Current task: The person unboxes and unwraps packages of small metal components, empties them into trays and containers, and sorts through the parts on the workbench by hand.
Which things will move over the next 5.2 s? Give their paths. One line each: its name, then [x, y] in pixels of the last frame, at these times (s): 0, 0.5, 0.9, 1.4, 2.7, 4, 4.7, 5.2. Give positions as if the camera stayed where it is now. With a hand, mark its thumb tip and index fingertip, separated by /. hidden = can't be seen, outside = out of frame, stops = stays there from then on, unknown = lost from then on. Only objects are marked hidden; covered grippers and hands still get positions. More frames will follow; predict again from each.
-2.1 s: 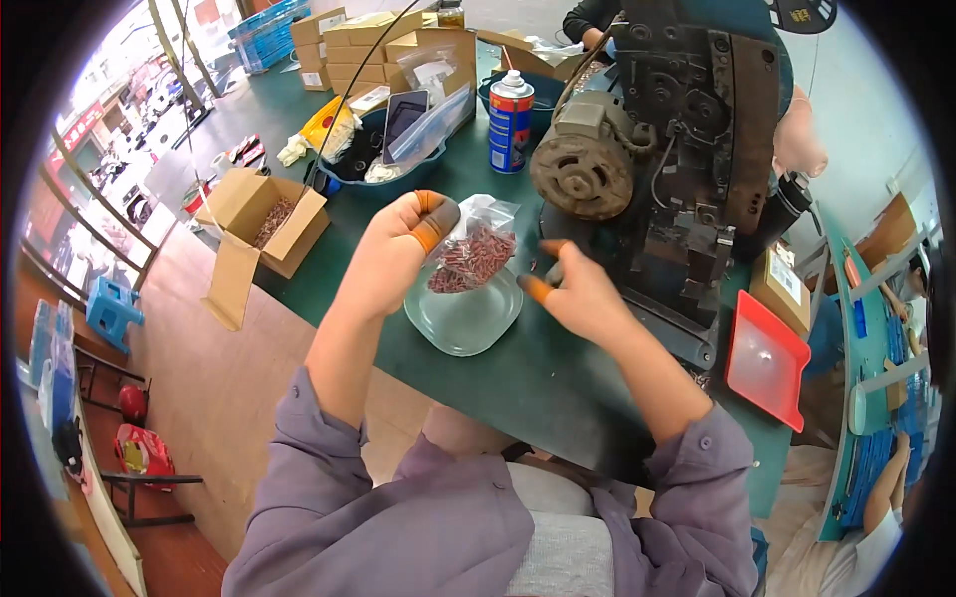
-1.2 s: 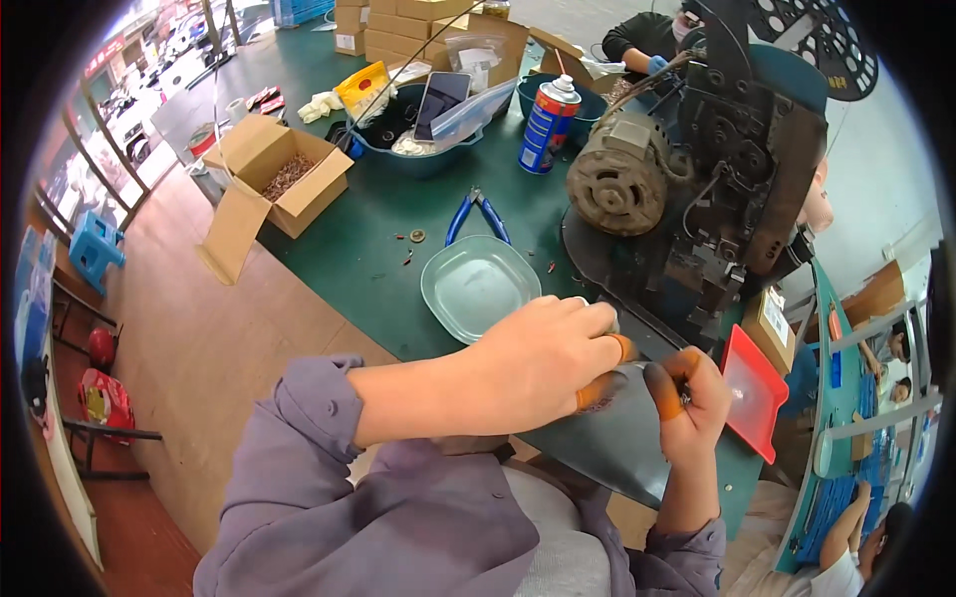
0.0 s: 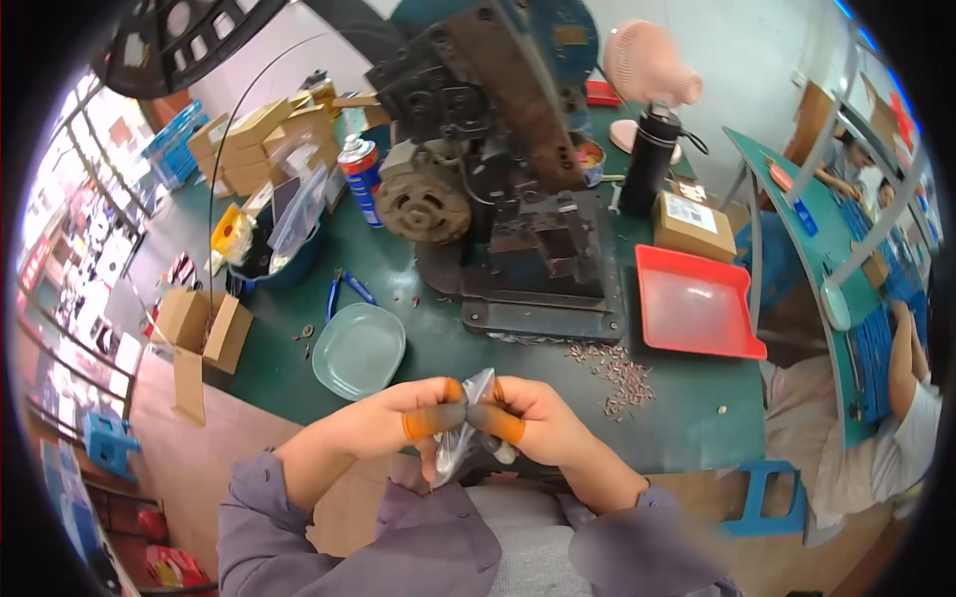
clear plastic bag with white label: [463, 425] [467, 405] [492, 382] [521, 351] [432, 346] [397, 327] [406, 296] [370, 288]
pale green plastic dish: [358, 351] [358, 351] [358, 351] [397, 354] [449, 365] [433, 364] stops
batch of small red components: hidden [436, 436] [481, 423] [544, 381] [447, 346] [424, 352] [441, 370] [441, 370]
left hand: [456, 408]/[463, 417] [408, 372]/[422, 381] [359, 348]/[393, 334] [350, 352]/[345, 341] [403, 365]/[396, 331] [434, 342]/[399, 298] [416, 320]/[417, 300] [385, 301]/[375, 272]
right hand: [474, 410]/[460, 407] [530, 400]/[515, 395] [536, 366]/[475, 361] [577, 354]/[526, 345] [453, 305]/[453, 303] [373, 291]/[392, 289] [485, 345]/[480, 328] [462, 367]/[469, 321]

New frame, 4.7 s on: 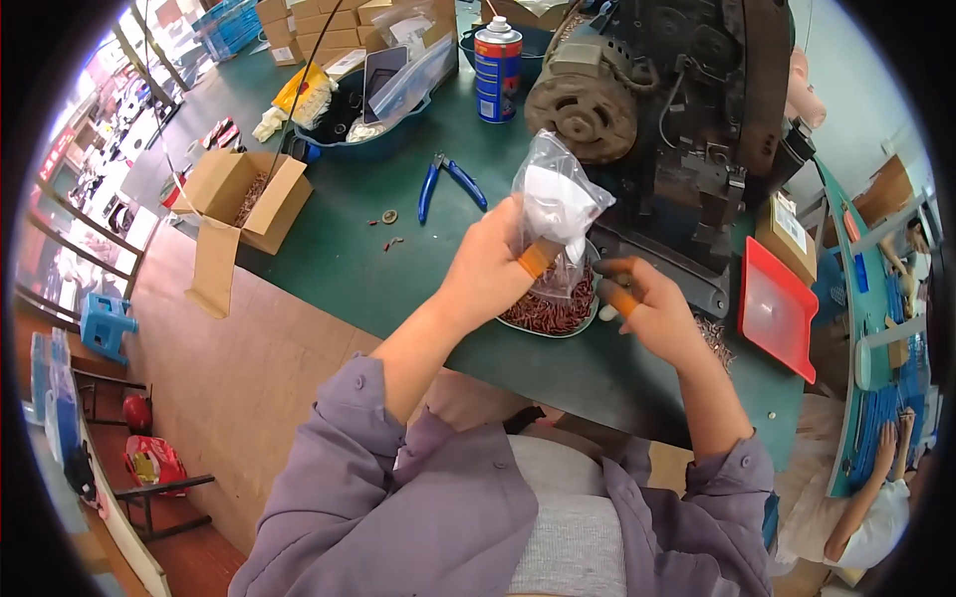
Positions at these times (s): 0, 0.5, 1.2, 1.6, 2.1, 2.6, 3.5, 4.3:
clear plastic bag with white label: [556, 209] [514, 187] [566, 206] [583, 200] [566, 189] [454, 23] [484, 14] [466, 11]
left hand: [562, 239]/[566, 217] [533, 208]/[523, 170] [531, 247]/[501, 199] [540, 269]/[536, 242] [513, 249]/[509, 216] [439, 43]/[447, 31] [484, 43]/[480, 2] [477, 67]/[490, 58]
right hand: [609, 287]/[601, 267] [587, 305]/[602, 257] [596, 264]/[587, 276] [605, 264]/[598, 273] [603, 259]/[591, 253] [619, 377]/[624, 351] [621, 387]/[629, 365] [626, 376]/[626, 358]

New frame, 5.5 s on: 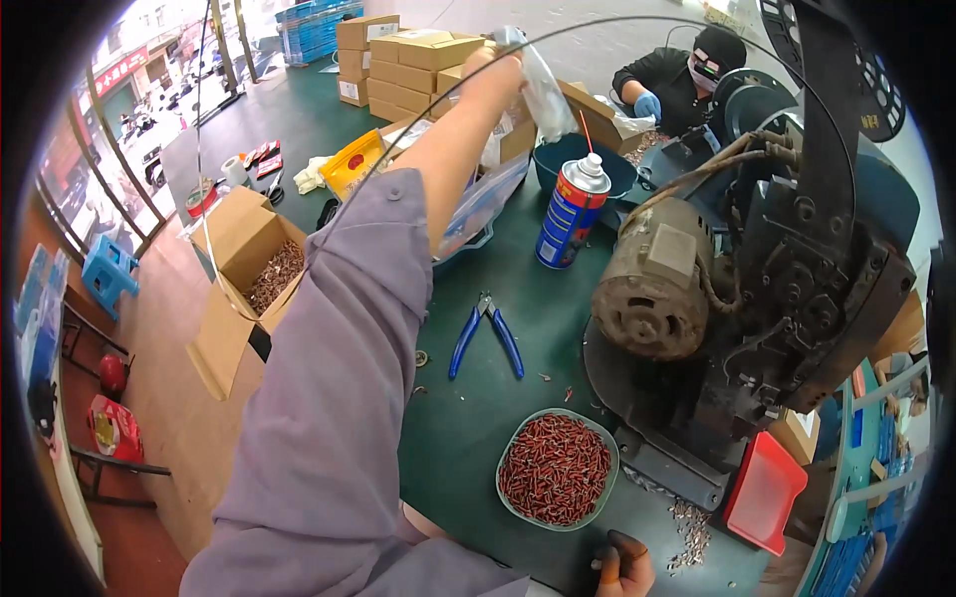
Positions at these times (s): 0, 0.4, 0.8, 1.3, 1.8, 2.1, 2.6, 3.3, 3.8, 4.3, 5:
clear plastic bag with white label: [538, 87] [533, 200] [645, 452] [676, 458] [656, 451] [644, 445] [644, 401] [479, 307] [548, 112] hidden hidden
left hand: [515, 57]/[516, 57] [521, 155]/[538, 154] [629, 424]/[631, 402] [617, 432]/[611, 423] [565, 440]/[576, 433] [549, 434]/[567, 426] [584, 432]/[596, 407] [436, 358]/[472, 338] [531, 112]/[532, 92] [576, 165]/[576, 170] [586, 231]/[586, 204]
right hand: [609, 551]/[617, 535] [599, 550]/[615, 533] [621, 504]/[662, 476] [735, 454]/[726, 443] [724, 448]/[723, 432] [701, 453]/[697, 438] [655, 476]/[704, 458] [562, 523]/[569, 497] [598, 560]/[606, 549] [595, 563]/[606, 554] [605, 555]/[610, 543]

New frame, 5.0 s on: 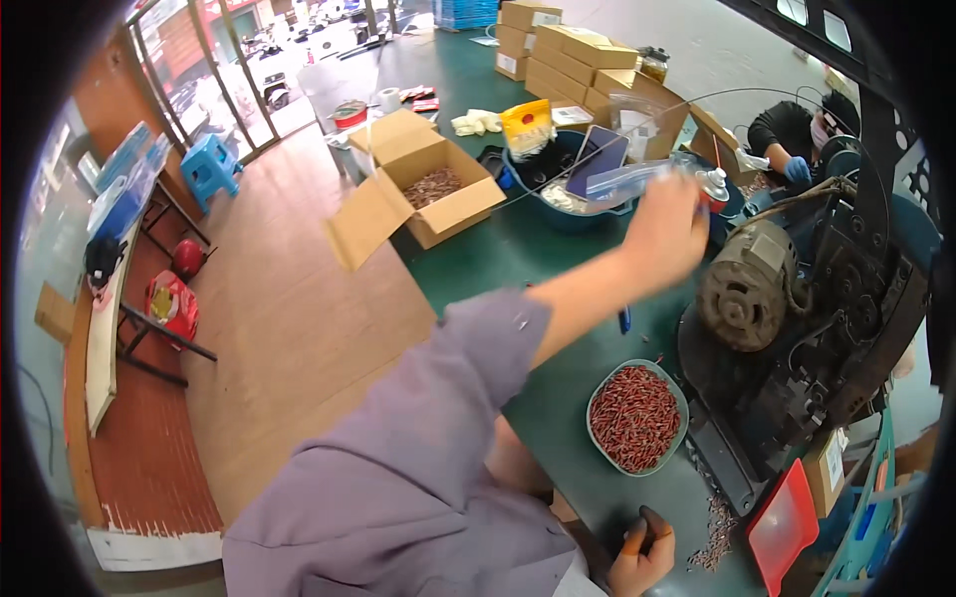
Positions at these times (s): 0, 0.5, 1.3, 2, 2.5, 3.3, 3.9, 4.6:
open cardboard box: [429, 190] [424, 187] [316, 241] [352, 355] [429, 359] [611, 497] [642, 532] [644, 547]
small black plastic tray: [496, 164] [496, 164] [496, 164] [496, 164] [496, 164] [473, 142] [616, 308] [621, 238]
clear zip bag with blue strip: [627, 184] [627, 184] [627, 184] [627, 184] [627, 184] [627, 184] [627, 184] [610, 173]
batch of copper-coloured metal terminals: [432, 188] [432, 185] [397, 262] [363, 353] [432, 362] [627, 503] [656, 540] [653, 554]
left hand: [696, 218]/[699, 196] [338, 186]/[332, 179] [281, 184]/[280, 207] [297, 326]/[294, 337] [321, 304]/[335, 302] [475, 149]/[468, 146] [544, 338]/[571, 329] [563, 217]/[580, 204]
right hand: [641, 520]/[648, 510] [621, 519]/[624, 511] [544, 495]/[553, 472] [537, 188]/[553, 171] [510, 321]/[480, 334] [671, 544]/[660, 493] [684, 582]/[672, 549] outside

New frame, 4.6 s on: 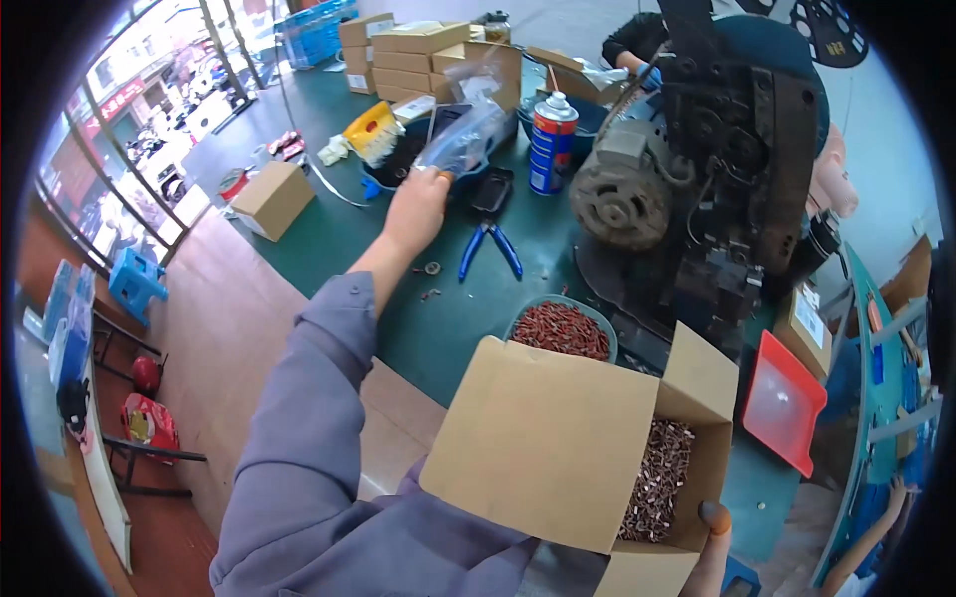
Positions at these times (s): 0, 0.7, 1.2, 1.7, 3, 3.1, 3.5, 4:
open cardboard box: [645, 475] [622, 467] [630, 467] [591, 507] [728, 446] [728, 446] [732, 460] [745, 462]
batch of copper-coloured metal terminals: [657, 479] [631, 473] [635, 467] [586, 507] hidden hidden [678, 441] [692, 435]
left hand: [437, 199]/[447, 180] [492, 247]/[509, 226] [531, 495]/[660, 337] [507, 500]/[596, 389] [746, 375]/[714, 404] [744, 375]/[711, 407] [740, 400]/[705, 421] [713, 425]/[723, 409]
right hand: [686, 547]/[670, 533] [687, 493]/[675, 463] [700, 448]/[652, 430] [663, 475]/[617, 461] [729, 468]/[764, 452] [742, 457]/[767, 447] [755, 461]/[770, 454] [775, 459]/[783, 453]

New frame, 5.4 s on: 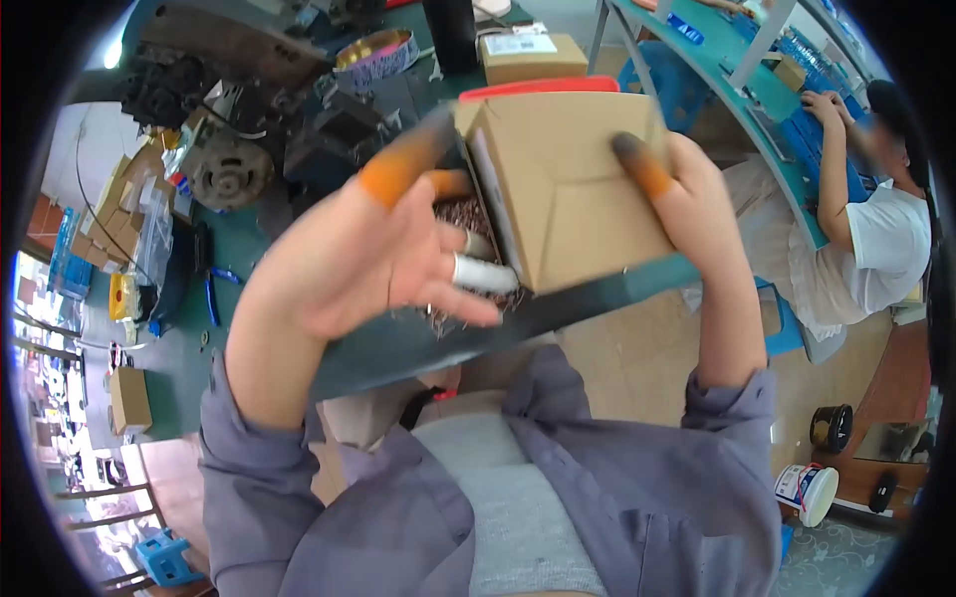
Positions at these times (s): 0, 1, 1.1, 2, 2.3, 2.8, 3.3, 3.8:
open cardboard box: [568, 187] [483, 123] [486, 130] [516, 200] [497, 247] [140, 441] [349, 511] hidden
left hand: [443, 112]/[513, 186] [415, 158]/[375, 155] [443, 151]/[387, 155] [431, 299]/[477, 306] [432, 378]/[455, 359] [177, 452]/[128, 473] [349, 507]/[335, 515] [292, 416]/[284, 409]
right hand: [612, 151]/[630, 150] [570, 285]/[626, 70] [500, 272]/[524, 133] [737, 211]/[693, 167] [713, 265]/[684, 216] [495, 304]/[478, 211] [351, 404]/[332, 351] [525, 300]/[518, 254]

